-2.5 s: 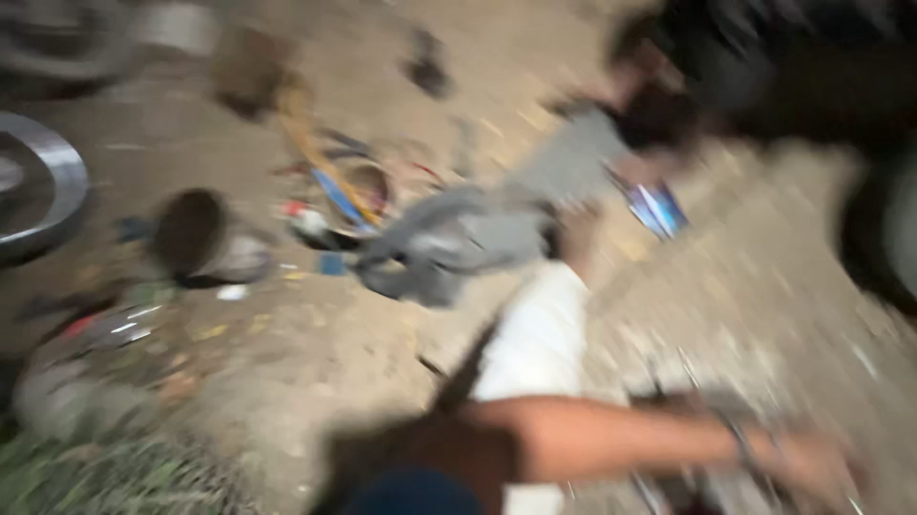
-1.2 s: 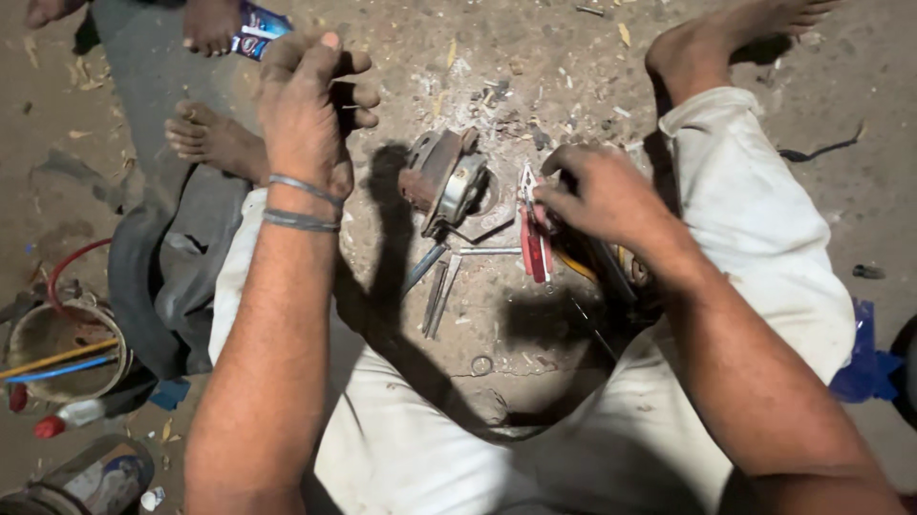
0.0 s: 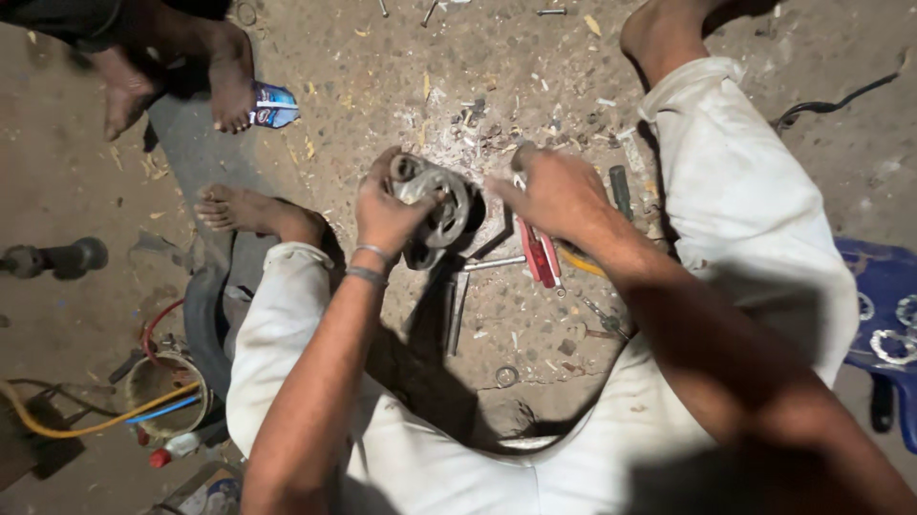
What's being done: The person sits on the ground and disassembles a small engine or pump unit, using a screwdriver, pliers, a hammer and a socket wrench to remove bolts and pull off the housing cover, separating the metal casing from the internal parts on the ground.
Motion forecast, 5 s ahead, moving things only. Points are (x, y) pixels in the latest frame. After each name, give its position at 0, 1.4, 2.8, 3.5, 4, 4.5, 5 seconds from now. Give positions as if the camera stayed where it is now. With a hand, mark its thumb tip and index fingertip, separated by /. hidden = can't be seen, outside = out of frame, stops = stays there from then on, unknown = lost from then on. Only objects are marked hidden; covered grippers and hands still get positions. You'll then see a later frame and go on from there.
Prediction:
left hand: (438, 197)/(401, 147) (424, 210)/(411, 177) (418, 229)/(405, 222) (382, 240)/(375, 211) (378, 254)/(365, 201) (363, 224)/(341, 195) (393, 234)/(382, 210)
right hand: (492, 186)/(518, 174) (451, 181)/(478, 156) (484, 172)/(505, 168) (519, 127)/(533, 108) unknown

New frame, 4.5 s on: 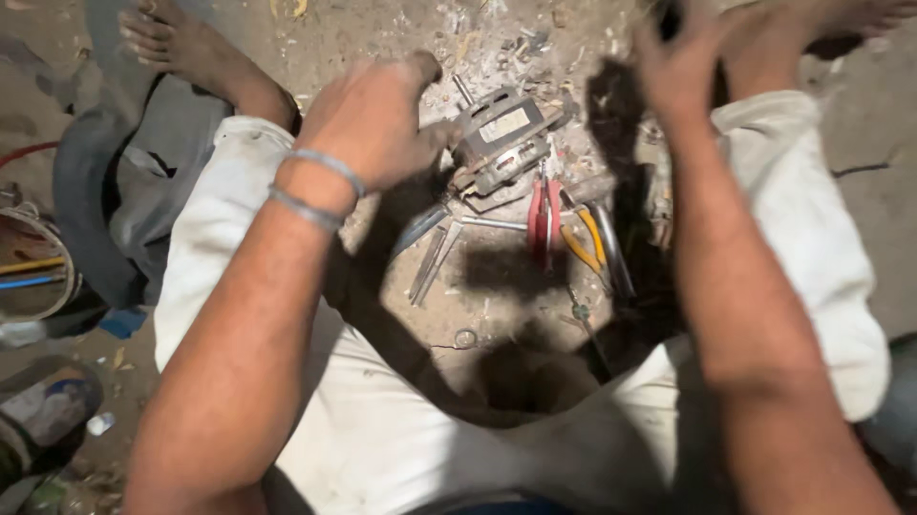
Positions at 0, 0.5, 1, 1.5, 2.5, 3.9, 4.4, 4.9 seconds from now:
small gray electric motor: (504, 139) (504, 139) (523, 116) (528, 124) (521, 125) (510, 120) stops
silver tubular socket wrench: (493, 223) (493, 223) (518, 218) (555, 210) (506, 176) (531, 226) stops
red-handled pliers: (546, 200) (546, 200) (546, 200) (546, 200) (546, 200) (561, 193) (651, 172) (700, 186)
left hand: (454, 127)/(429, 78) (455, 151)/(446, 116) (500, 143)/(513, 116) (486, 121)/(486, 116) (483, 179)/(465, 141) (520, 205)/(519, 211) (512, 193)/(519, 204) (526, 195)/(548, 184)

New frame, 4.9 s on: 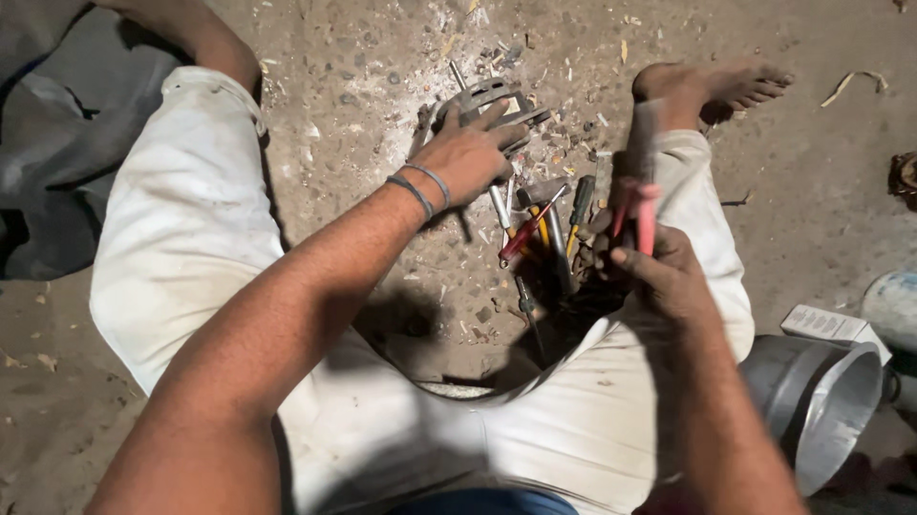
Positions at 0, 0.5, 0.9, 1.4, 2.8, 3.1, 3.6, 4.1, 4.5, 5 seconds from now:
silver tubular socket wrench: (500, 207) (501, 207) (500, 209) (500, 200) (503, 200) (501, 202) (506, 186) (508, 191) (502, 194) (489, 197)
red-handled pliers: (640, 186) (534, 252) (505, 280) (507, 264) stops
red-handled screwdriver: (521, 237) (521, 237) (521, 237) (557, 201) (576, 191) (579, 190) (571, 185) (562, 176) (555, 183) (555, 194)
left hand: (498, 182)/(516, 176) (495, 186)/(497, 187) (497, 180)/(504, 182) (473, 173)/(495, 182) (478, 187)/(489, 182) (475, 190)/(488, 184) (494, 232)/(461, 107) (510, 231)/(466, 120) (503, 230)/(462, 126) (502, 233)/(451, 134)
right hand: (618, 253)/(607, 225) (589, 270)/(597, 251) (536, 285)/(544, 272) (510, 243)/(514, 215) (562, 182)/(552, 190) (557, 181)/(550, 190) (581, 162)/(548, 179) (582, 140)/(552, 158) (622, 108)/(593, 141) (609, 107)/(586, 131)

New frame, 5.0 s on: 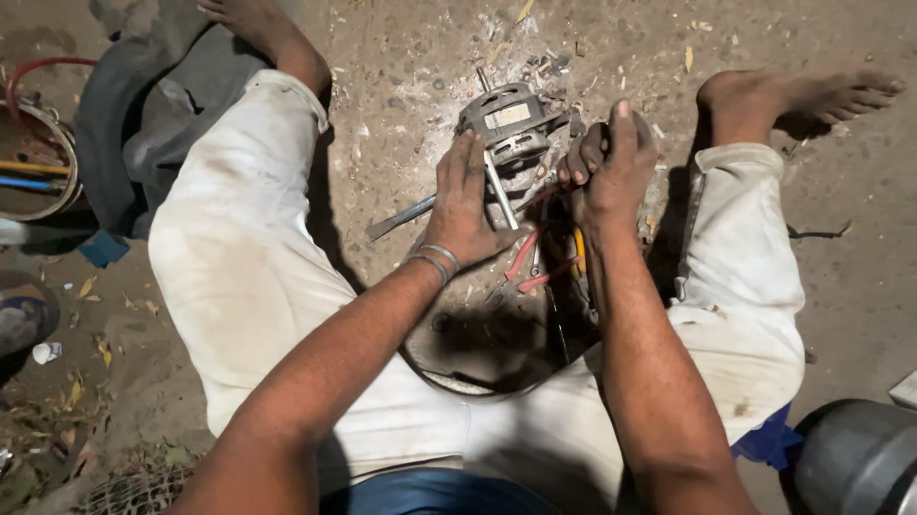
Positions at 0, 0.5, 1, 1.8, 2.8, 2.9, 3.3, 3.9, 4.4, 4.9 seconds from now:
red-handled screwdriver: (556, 190) (508, 187) (487, 218) (424, 188) (345, 33) (350, 27) (336, 16) outside (595, 205) (589, 210)
left hand: (525, 233)/(476, 133) (508, 209)/(477, 137) (533, 237)/(478, 129) (465, 223)/(489, 133) (384, 81)/(383, 61) (359, 61)/(357, 47) (337, 23)/(328, 13) outside (482, 219)/(477, 144) (510, 237)/(495, 125)
right hand: (629, 107)/(610, 133) (475, 169)/(491, 186) (376, 263)/(403, 246) (508, 208)/(483, 219) (539, 191)/(504, 214) (544, 193)/(516, 214) (551, 187)/(522, 211) (594, 183)/(588, 187) (615, 199)/(608, 199) (615, 199)/(608, 203)

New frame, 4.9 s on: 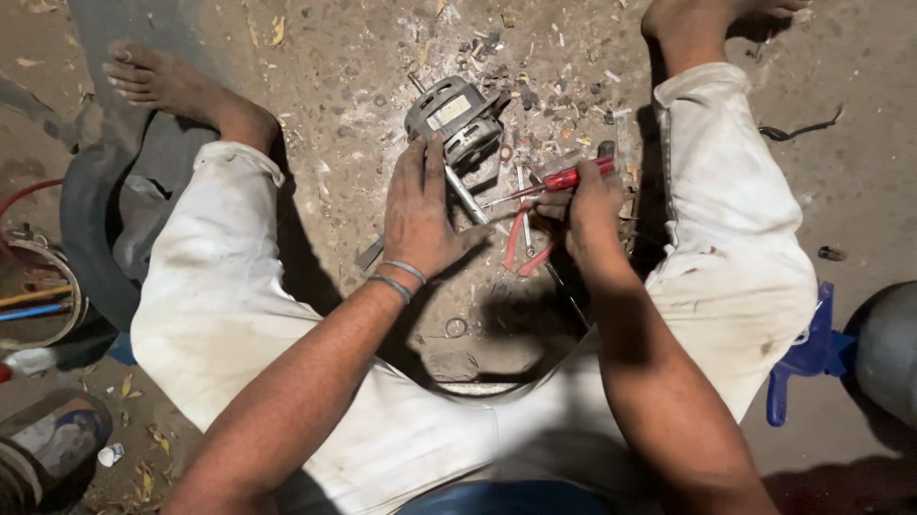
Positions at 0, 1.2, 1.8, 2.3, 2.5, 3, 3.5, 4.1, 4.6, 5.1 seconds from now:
silver tubular socket wrench: (466, 196) (467, 198) (455, 181) (450, 176) (449, 175) (456, 177) (467, 183) (468, 186) (464, 183) (474, 177)
red-handled screwdriver: (562, 179) (529, 178) (433, 253) (441, 246) (444, 243) (446, 245) (460, 232) hidden hidden hidden
left hand: (487, 232)/(432, 130) (488, 230)/(435, 133) (457, 203)/(438, 129) (440, 237)/(433, 237) (460, 268)/(437, 253) (435, 288)/(430, 263) (437, 242)/(440, 231) (471, 244)/(458, 229) (490, 211)/(489, 206) (493, 213)/(493, 192)
right hand: (584, 161)/(579, 166) (515, 182)/(541, 153) (453, 246)/(446, 220) (468, 195)/(466, 219) (469, 192)/(469, 217) (471, 195)/(472, 216) (466, 199)/(487, 213) (463, 202)/(464, 208) (464, 199)/(472, 199) (494, 175)/(499, 199)

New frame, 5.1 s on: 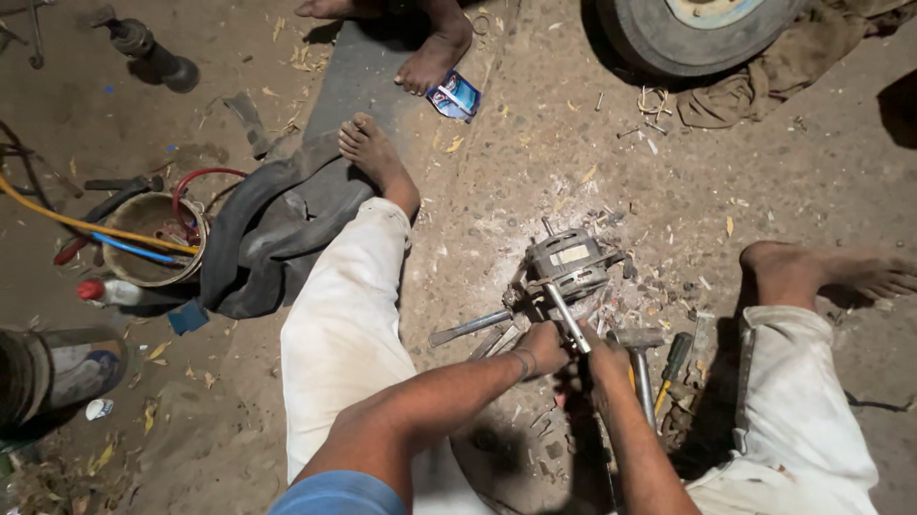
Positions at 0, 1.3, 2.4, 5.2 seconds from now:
small gray electric motor: (567, 265) (567, 269) (575, 264) (589, 237)
silver tubular socket wrench: (567, 318) (568, 336) (563, 318) hidden
left hand: (570, 354)/(576, 336) (562, 305)/(533, 270) (559, 289)/(543, 258) (568, 272)/(560, 265)
right hand: (585, 324)/(580, 344) (567, 331)/(556, 335) (585, 319)/(600, 332) unknown

